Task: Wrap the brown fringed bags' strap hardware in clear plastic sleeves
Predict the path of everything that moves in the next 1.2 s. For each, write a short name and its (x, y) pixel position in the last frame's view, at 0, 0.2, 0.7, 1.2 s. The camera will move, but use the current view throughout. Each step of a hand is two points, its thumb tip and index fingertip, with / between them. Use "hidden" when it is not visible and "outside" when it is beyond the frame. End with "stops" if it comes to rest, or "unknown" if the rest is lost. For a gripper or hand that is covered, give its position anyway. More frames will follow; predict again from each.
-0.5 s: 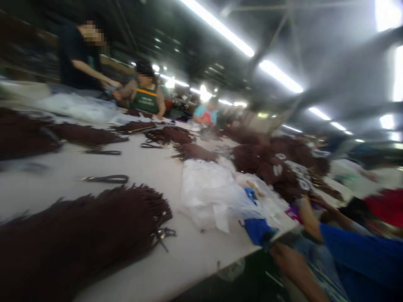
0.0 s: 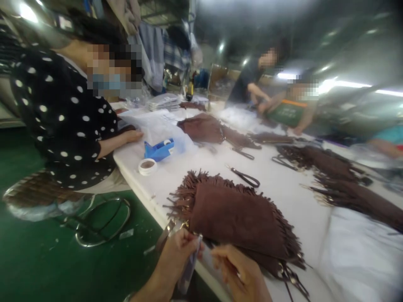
clear plastic sleeve: (190, 265) (188, 268) (188, 275) (191, 269)
left hand: (203, 238)/(198, 242) (200, 238)/(196, 243) (199, 250)/(195, 249) (198, 239)/(195, 247)
right hand: (214, 256)/(207, 256) (205, 243)/(196, 246) (205, 249)/(197, 244) (207, 247)/(200, 241)

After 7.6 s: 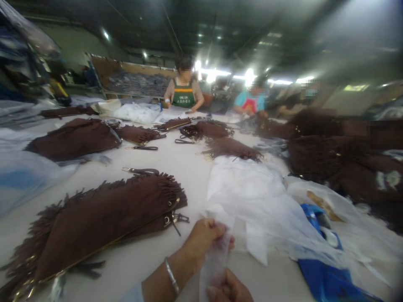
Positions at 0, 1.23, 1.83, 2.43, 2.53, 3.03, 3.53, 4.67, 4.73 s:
clear plastic sleeve: (215, 256) outside outside outside outside outside outside outside outside
left hand: (229, 226)/(227, 231) outside outside outside outside outside outside outside outside

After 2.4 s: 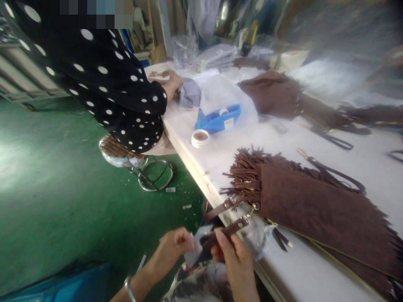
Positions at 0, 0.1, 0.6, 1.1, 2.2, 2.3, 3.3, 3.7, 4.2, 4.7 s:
clear plastic sleeve: (196, 246) (197, 246) (193, 238) (206, 240) (189, 244) (188, 245) (177, 251) (191, 248) (194, 247) (197, 236)
brown leather strap with gold clasp: (224, 234) (225, 235) (225, 239) (232, 240) (225, 243) (224, 244) (228, 237) (235, 246) (235, 242) (235, 243)
left hand: (196, 243)/(192, 245) (196, 244)/(191, 246) (194, 229)/(189, 239) (206, 245)/(205, 239) (194, 243)/(186, 242) (192, 242)/(184, 241) (185, 248)/(178, 247) (199, 247)/(191, 244) (200, 249)/(193, 246) (198, 235)/(195, 237)
right hand: (220, 231)/(215, 235) (221, 232)/(215, 236) (213, 242)/(214, 247) (216, 231)/(217, 239) (219, 246)/(213, 247) (220, 251)/(211, 249) (220, 233)/(217, 237) (217, 239)/(217, 234) (216, 237)/(215, 241) (217, 242)/(214, 244)

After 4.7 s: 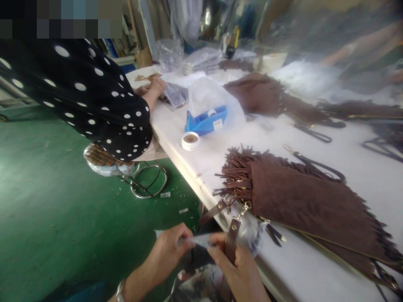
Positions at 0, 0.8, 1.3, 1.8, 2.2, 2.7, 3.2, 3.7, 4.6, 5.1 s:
clear plastic sleeve: (192, 242) (197, 255) (206, 251) (206, 252) (206, 246) (193, 250) (186, 254) (191, 254) (214, 275) (207, 257)
brown leather strap with gold clasp: (231, 244) (234, 244) (234, 243) (237, 244) (237, 244) (231, 254) (226, 239) (224, 241) (227, 237) (222, 235)
left hand: (193, 240)/(191, 243) (208, 250)/(210, 249) (206, 251)/(204, 252) (206, 261)/(201, 268) (205, 259)/(199, 259) (190, 257)/(185, 263) (187, 262)/(184, 268) (191, 258)/(185, 269) (220, 253)/(224, 262) (214, 237)/(217, 256)
right hand: (212, 246)/(210, 247) (214, 245)/(212, 258) (216, 249)/(222, 266) (219, 250)/(223, 265) (219, 249)/(217, 253) (233, 236)/(223, 251) (230, 229)/(223, 231) (228, 230)/(221, 234) (221, 234)/(219, 237) (247, 235)/(230, 212)

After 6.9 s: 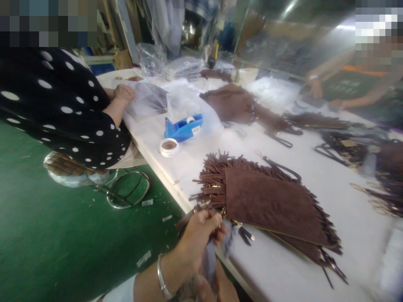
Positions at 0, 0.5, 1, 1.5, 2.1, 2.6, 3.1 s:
clear plastic sleeve: (208, 260) (203, 273) (190, 243) (189, 244) (194, 231) (200, 248) (213, 237)
brown leather strap with gold clasp: (209, 252) (207, 261) (190, 238) (190, 241) (194, 232) (202, 244) (211, 235)
left hand: (223, 215)/(221, 223) (196, 256)/(198, 247) (180, 247)/(174, 260) (182, 245)/(179, 261) (189, 230)/(195, 234) (202, 230)/(201, 241) (211, 221)/(213, 231)

